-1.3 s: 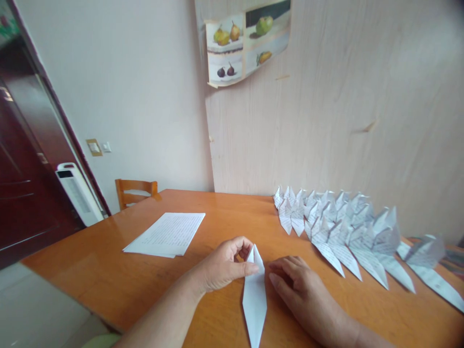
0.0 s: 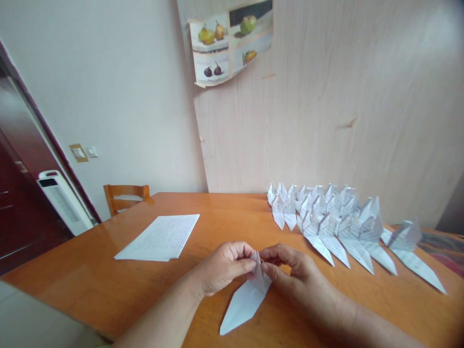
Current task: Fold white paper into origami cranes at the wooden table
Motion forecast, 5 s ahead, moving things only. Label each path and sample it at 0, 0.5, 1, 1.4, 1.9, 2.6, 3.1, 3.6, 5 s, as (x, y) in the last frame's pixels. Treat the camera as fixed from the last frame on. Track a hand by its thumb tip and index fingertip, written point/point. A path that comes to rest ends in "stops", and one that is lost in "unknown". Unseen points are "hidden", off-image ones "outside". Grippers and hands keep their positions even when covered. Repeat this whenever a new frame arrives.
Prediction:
white origami paper crane: (252, 290) (251, 291) (255, 295) (256, 297) (257, 294) (258, 295) (257, 292) (255, 283) (253, 278)
left hand: (261, 265)/(257, 267) (261, 266)/(257, 268) (265, 268)/(260, 272) (265, 266)/(261, 270) (264, 266)/(261, 266) (265, 268)/(263, 269) (264, 261)/(260, 263) (255, 246)/(257, 253) (254, 252)/(254, 251)
right hand: (264, 266)/(258, 267) (264, 266)/(259, 270) (266, 266)/(260, 263) (269, 266)/(256, 254) (271, 268)/(256, 258) (271, 266)/(265, 268) (270, 266)/(262, 263) (268, 274)/(253, 250) (273, 266)/(259, 255)

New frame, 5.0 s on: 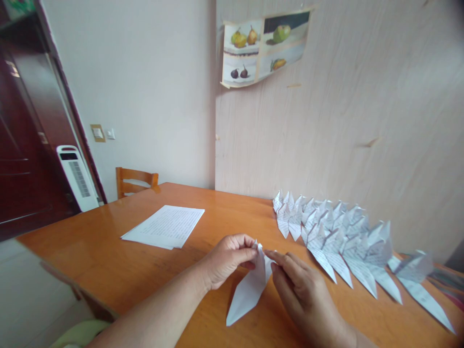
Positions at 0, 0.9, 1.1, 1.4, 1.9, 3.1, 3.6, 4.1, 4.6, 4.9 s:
white origami paper crane: (254, 279) (255, 284) (258, 281) (257, 277) (260, 288) stops
left hand: (260, 253)/(258, 253) (259, 255)/(262, 252) (265, 279)/(256, 254) (255, 282)/(255, 271) (259, 277)/(259, 273) (259, 260)/(261, 258) (261, 256)/(261, 257) (260, 265)/(259, 257) (261, 269)/(260, 268) (257, 276)/(260, 272)
right hand: (277, 270)/(264, 258) (273, 287)/(266, 281) (274, 286)/(268, 277) (277, 283)/(269, 267) (272, 281)/(268, 279) (270, 277)/(274, 287) stops

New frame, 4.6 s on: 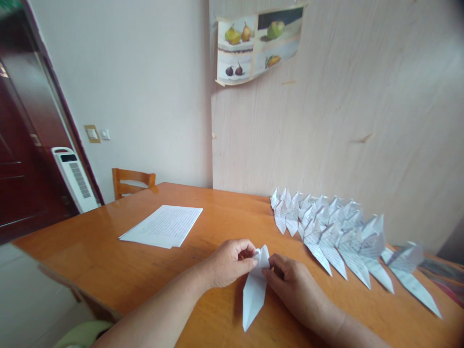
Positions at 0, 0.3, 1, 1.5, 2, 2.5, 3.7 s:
left hand: (258, 264)/(257, 263) (255, 272)/(258, 268) (258, 267)/(255, 266) (259, 265)/(252, 267) (257, 266)/(257, 261) (259, 264)/(251, 266) (259, 259)/(258, 251)

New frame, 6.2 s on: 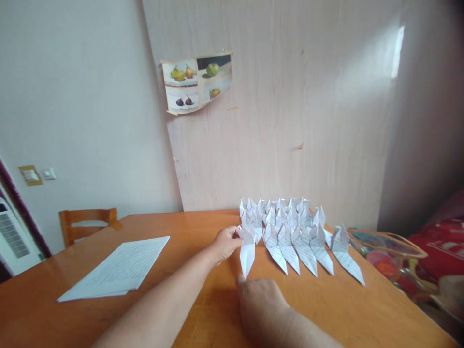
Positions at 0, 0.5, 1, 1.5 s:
white origami paper crane: (247, 248) (257, 247) stops
left hand: (244, 244)/(246, 240) (254, 242)/(253, 238) stops

